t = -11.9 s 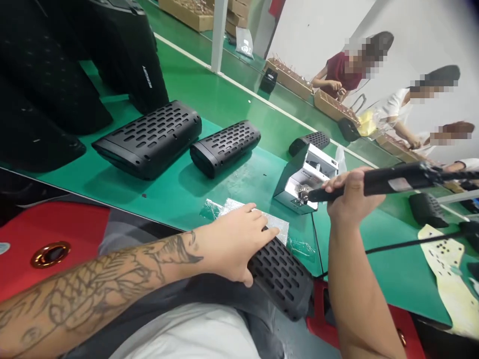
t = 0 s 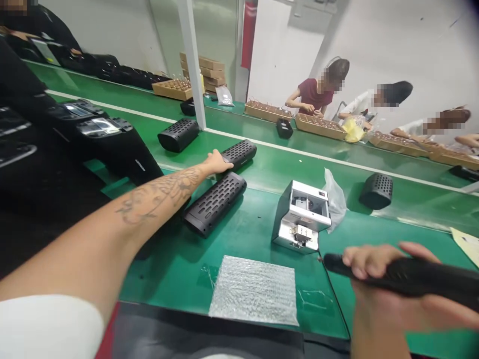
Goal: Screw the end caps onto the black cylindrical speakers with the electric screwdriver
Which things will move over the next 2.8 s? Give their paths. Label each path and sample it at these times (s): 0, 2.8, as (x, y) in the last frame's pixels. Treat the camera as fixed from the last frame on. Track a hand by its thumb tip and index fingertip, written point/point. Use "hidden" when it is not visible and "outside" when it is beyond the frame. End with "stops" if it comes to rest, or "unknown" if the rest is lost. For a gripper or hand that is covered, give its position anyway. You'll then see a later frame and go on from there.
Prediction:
black electric screwdriver: (408, 276) (340, 341)
black slotted cylindrical speaker: (237, 156) (244, 179)
black slotted cylindrical speaker: (216, 202) (258, 290)
left hand: (238, 165)/(221, 154) (215, 314)/(225, 261)
right hand: outside/(395, 244) outside

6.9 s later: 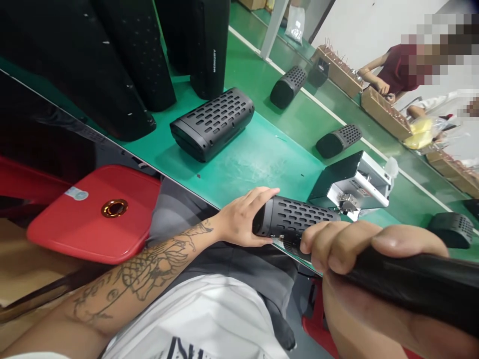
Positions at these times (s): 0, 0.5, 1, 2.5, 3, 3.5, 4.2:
black electric screwdriver: (389, 274) (368, 275) outside outside outside outside (442, 291)
black slotted cylindrical speaker: (298, 220) (294, 218) (296, 228) (322, 224) (322, 226) (315, 228) (303, 222)
left hand: (272, 241)/(280, 191) (274, 243)/(279, 189) (270, 274)/(262, 226) (333, 240)/(344, 218) (330, 247)/(329, 248) (300, 248)/(319, 223) (260, 224)/(281, 185)

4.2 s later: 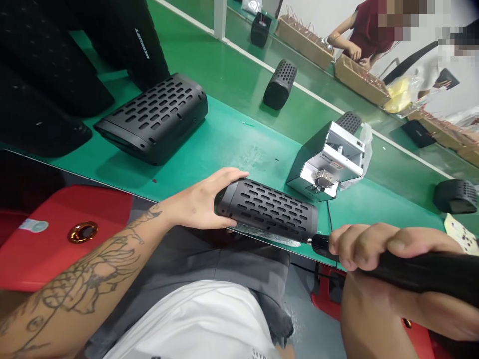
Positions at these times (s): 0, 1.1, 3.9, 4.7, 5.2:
black electric screwdriver: (400, 265) (412, 159) (365, 277) (399, 192) (408, 169)
left hand: (232, 221)/(248, 175) (283, 118)/(271, 89) (231, 232)/(254, 187) (233, 229)/(249, 188) (240, 230)/(247, 178)
right hand: outside/(399, 256) (418, 165)/(377, 160) unknown

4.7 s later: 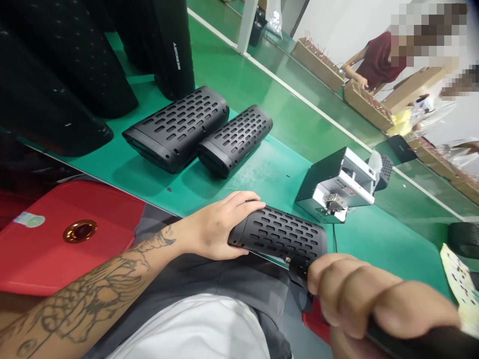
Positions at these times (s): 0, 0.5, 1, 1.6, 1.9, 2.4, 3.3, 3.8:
black electric screwdriver: (434, 238) (434, 210) (413, 230) (330, 308) (289, 297) hidden (288, 309) hidden
black slotted cylindrical speaker: (279, 235) (284, 229) (283, 228) (280, 225) (277, 225) (277, 225) (276, 224) (275, 233)
left hand: (247, 245)/(270, 207) (252, 246)/(268, 195) (255, 250)/(266, 192) (258, 254)/(269, 192) (260, 256)/(270, 194) (262, 257)/(270, 192) (262, 259)/(271, 192) (241, 256)/(249, 203)

